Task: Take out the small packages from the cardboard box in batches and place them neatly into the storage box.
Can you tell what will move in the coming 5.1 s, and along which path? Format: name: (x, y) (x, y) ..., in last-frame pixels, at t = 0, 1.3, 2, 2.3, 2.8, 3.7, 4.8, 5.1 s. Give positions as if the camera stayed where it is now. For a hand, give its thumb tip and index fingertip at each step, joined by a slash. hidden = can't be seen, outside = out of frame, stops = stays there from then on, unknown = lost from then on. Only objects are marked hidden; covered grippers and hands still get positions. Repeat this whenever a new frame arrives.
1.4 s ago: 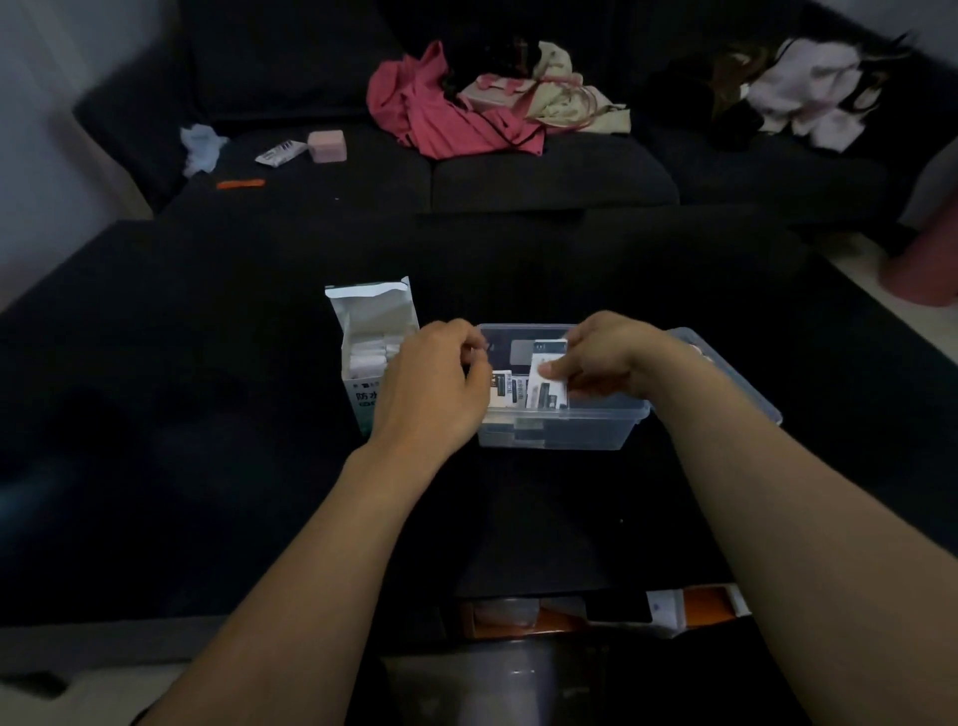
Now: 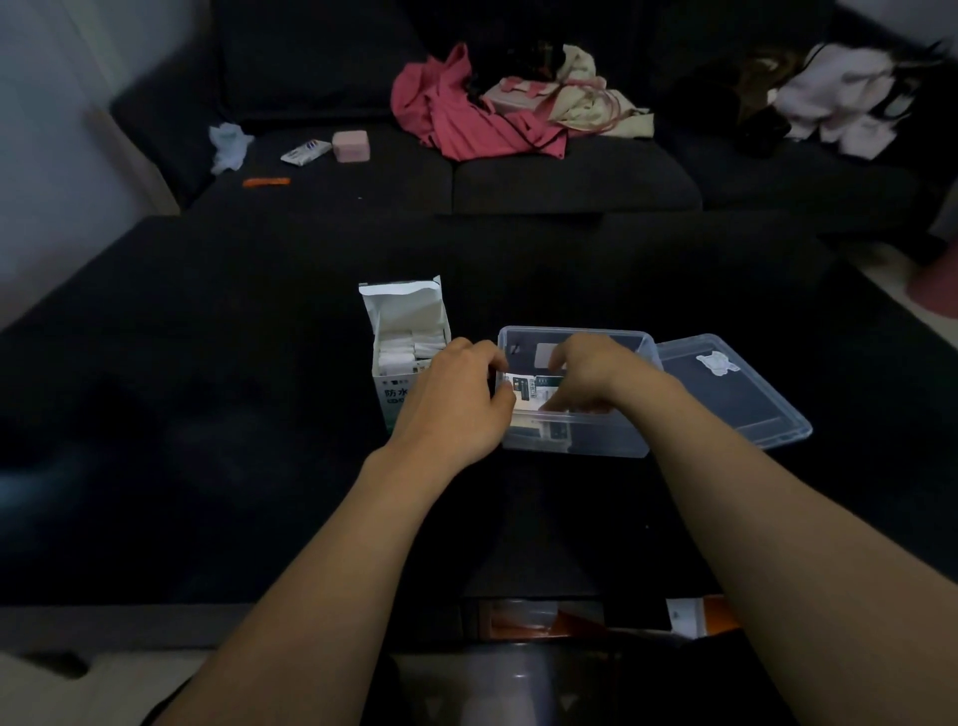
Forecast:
white and green cardboard box: (404, 359) (408, 377) (428, 374) (423, 375) (419, 380) (411, 360) stops
stack of bandage packets: (539, 398) hidden hidden hidden hidden (556, 410) stops
stack of bandage packets: hidden hidden hidden hidden hidden (468, 333) (536, 371) (544, 369)
left hand: (512, 369)/(511, 356) (371, 324)/(377, 335) (387, 349)/(390, 363) (384, 358)/(387, 381) (383, 361)/(386, 383) (391, 279)/(418, 289) (551, 356)/(569, 354) (563, 367)/(576, 347)
right hand: (539, 407)/(553, 374) (407, 365)/(401, 366) (406, 352)/(414, 362) (421, 348)/(413, 339) (407, 353)/(412, 357) (490, 306)/(478, 305) (512, 319)/(501, 302) (514, 316)/(492, 311)

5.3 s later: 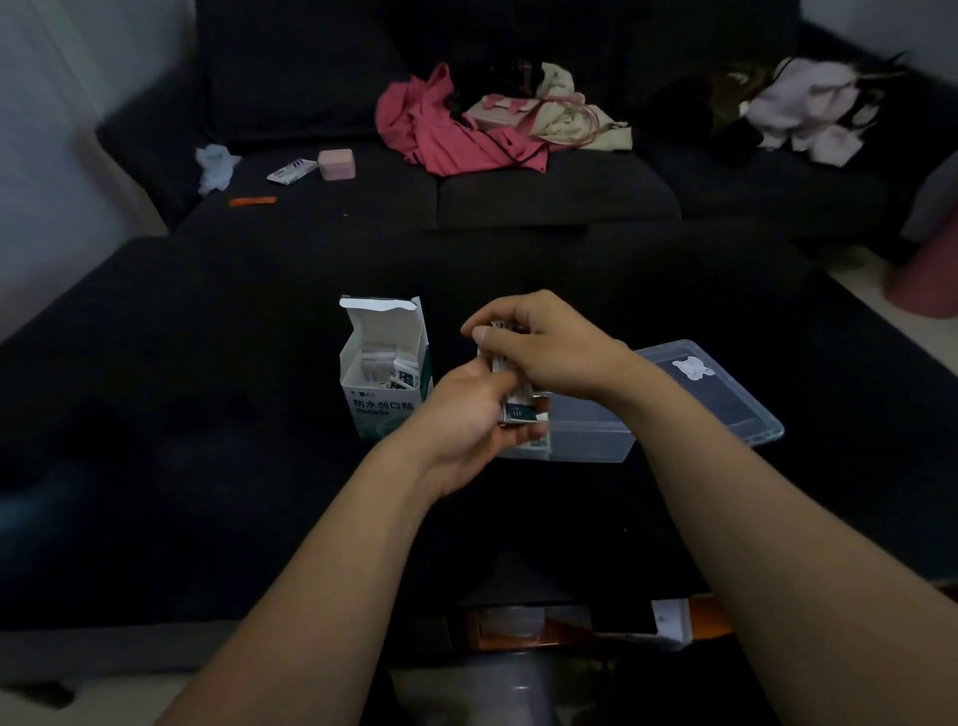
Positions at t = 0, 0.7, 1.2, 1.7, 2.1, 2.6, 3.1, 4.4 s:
stack of bandage packets: (515, 382) (532, 356) (525, 360) (582, 389) (570, 412) stops
left hand: (523, 367)/(543, 355) (513, 335)/(545, 342) (509, 337)/(545, 353) (504, 378)/(494, 359) (499, 392)/(494, 362) (502, 395)/(501, 377) (488, 356)/(485, 336) (374, 375)/(370, 368)
right hand: (479, 329)/(461, 327) (536, 326)/(511, 312) (525, 347)/(515, 339) (571, 390)/(570, 378) (559, 408)/(558, 396) (568, 413)/(562, 397) (565, 369)/(557, 345) (400, 380)/(391, 380)

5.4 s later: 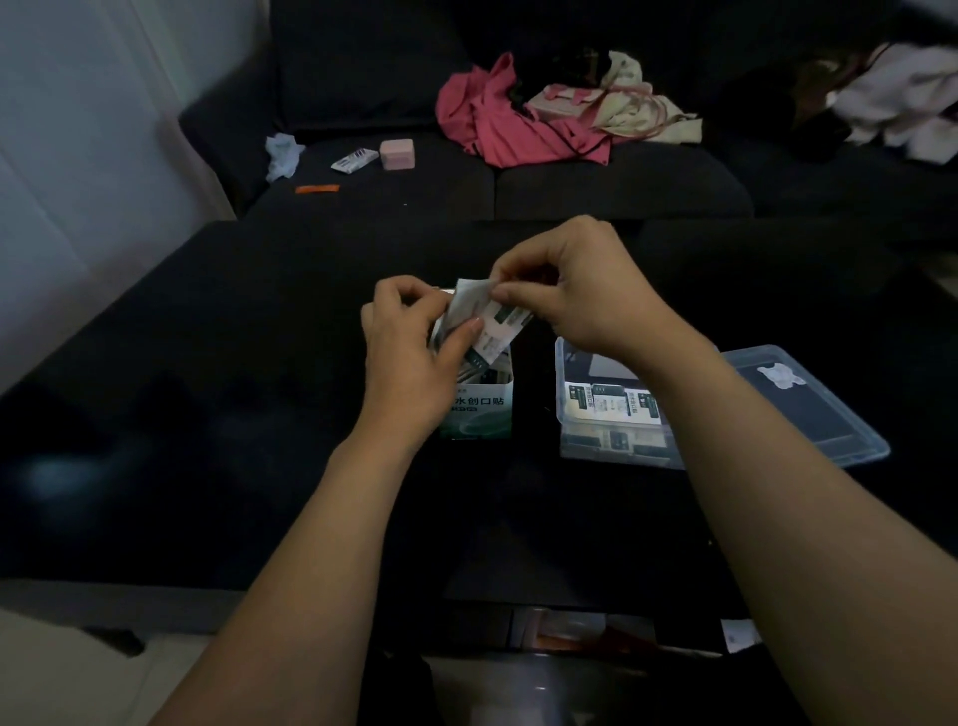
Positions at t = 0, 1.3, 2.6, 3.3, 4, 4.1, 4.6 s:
stack of bandage packets: (484, 325) (601, 358) (637, 331) (671, 395) (646, 407) stops
left hand: (476, 318)/(464, 311) (619, 392)/(594, 363) (613, 356)/(601, 340) (658, 482)/(634, 400) (633, 469)/(617, 435) stops
right hand: (496, 294)/(492, 293) (605, 322)/(582, 325) (605, 338)/(597, 320) (660, 402)/(647, 392) (644, 419)/(616, 369) (643, 421)/(612, 367) (634, 419)/(620, 363)

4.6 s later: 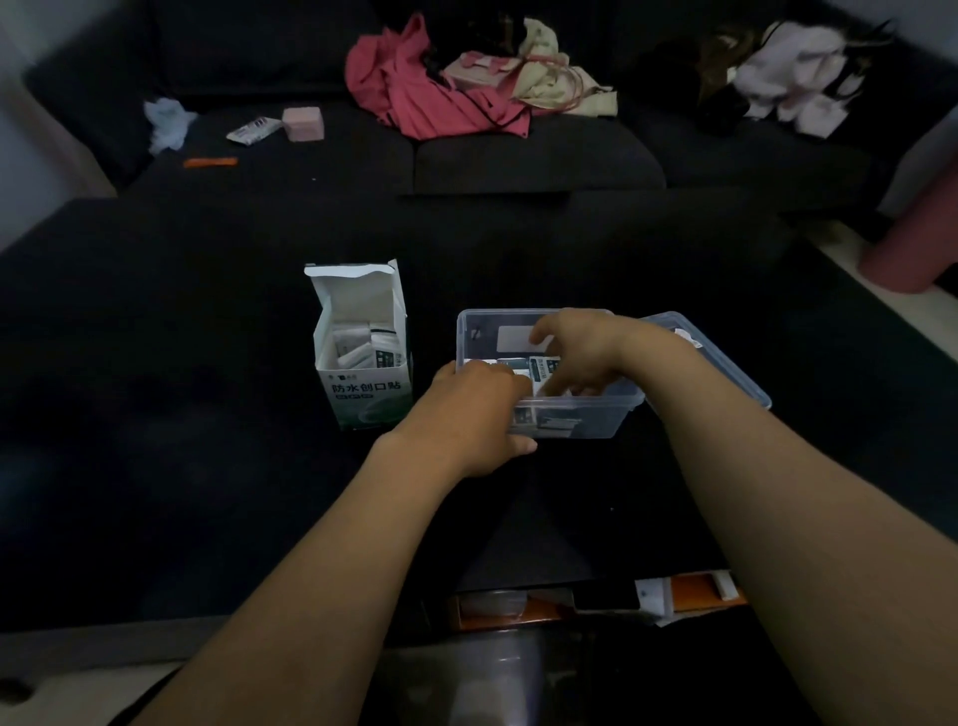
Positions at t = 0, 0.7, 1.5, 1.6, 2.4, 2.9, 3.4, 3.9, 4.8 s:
stack of bandage packets: (546, 380) (552, 376) (570, 398) (569, 398) (572, 404) (570, 404) (583, 392) stops
left hand: (538, 440)/(525, 404) (530, 428)/(521, 365) (519, 437)/(514, 381) (519, 437)/(516, 379) (541, 440)/(537, 391) (538, 438)/(530, 391) (309, 271)/(296, 244) (355, 345)/(353, 347) (337, 326)/(348, 346)
right hand: (539, 393)/(528, 338) (529, 368)/(543, 331) (561, 374)/(568, 337) (567, 365)/(570, 337) (519, 379)/(547, 358) (531, 384)/(547, 350) (454, 288)/(446, 285) (391, 342)/(370, 331) (380, 332)/(364, 338)

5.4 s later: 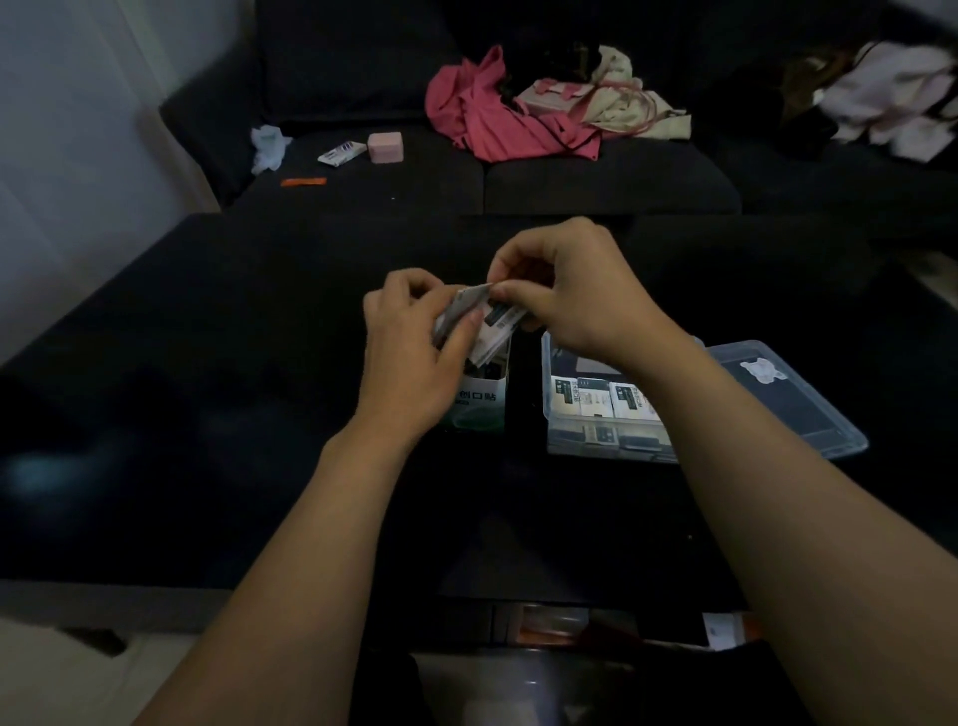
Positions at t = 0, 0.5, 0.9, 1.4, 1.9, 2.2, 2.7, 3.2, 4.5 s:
stack of bandage packets: (488, 325) (539, 313) (540, 360) (572, 352) (598, 365) (605, 362) (695, 366) (610, 387) (626, 386)
left hand: (476, 313)/(470, 298) (463, 296)/(495, 305) (513, 294)/(574, 345) (542, 337)/(575, 345) (575, 366)/(572, 310) (585, 367)/(589, 310) (588, 399)/(618, 343) (591, 395)/(614, 345) (623, 333)/(657, 361)
right hand: (498, 288)/(495, 289) (567, 269)/(558, 236) (559, 316)/(551, 297) (591, 313)/(577, 287) (626, 336)/(611, 312) (631, 331)/(616, 306) (703, 325)/(679, 297) (629, 347)/(612, 328) (632, 331)/(615, 302)

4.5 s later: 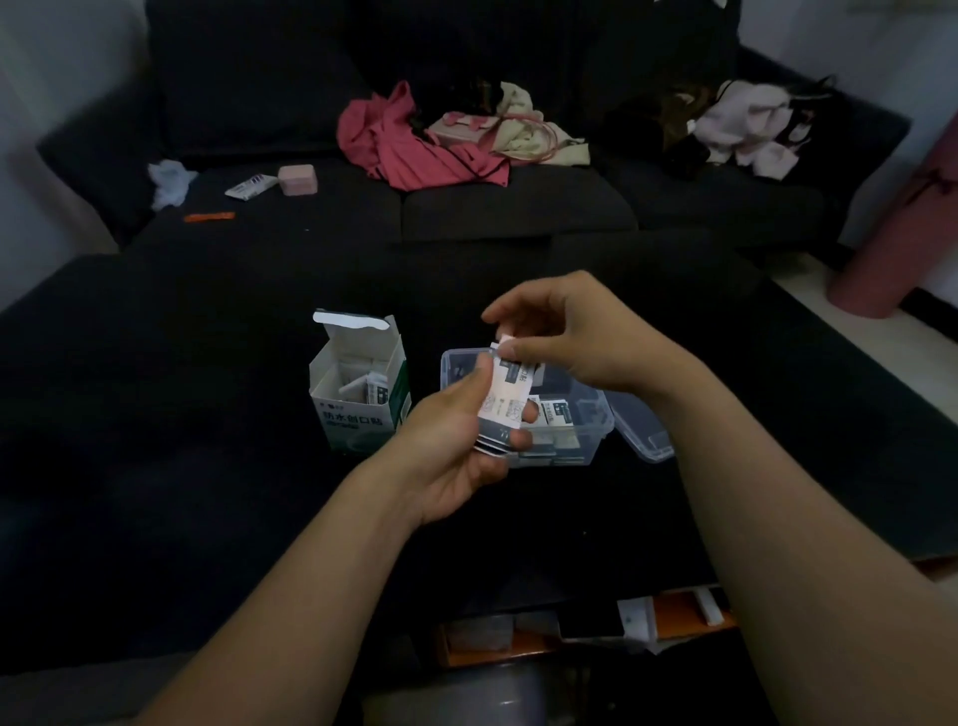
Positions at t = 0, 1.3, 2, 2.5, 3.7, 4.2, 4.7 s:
stack of bandage packets: (504, 398) (567, 413) (560, 417) (560, 420) hidden hidden (555, 414)
left hand: (494, 350)/(531, 373) (512, 435)/(498, 431) (516, 432)/(503, 429) (517, 430)/(504, 424) (347, 398)/(321, 375) (348, 390)/(325, 376) (337, 309)/(379, 328)
right hand: (505, 347)/(488, 322) (574, 386)/(570, 390) (571, 404)/(550, 388) (562, 417)/(553, 405) (368, 387)/(358, 380) (354, 389)/(337, 380) (428, 330)/(413, 311)

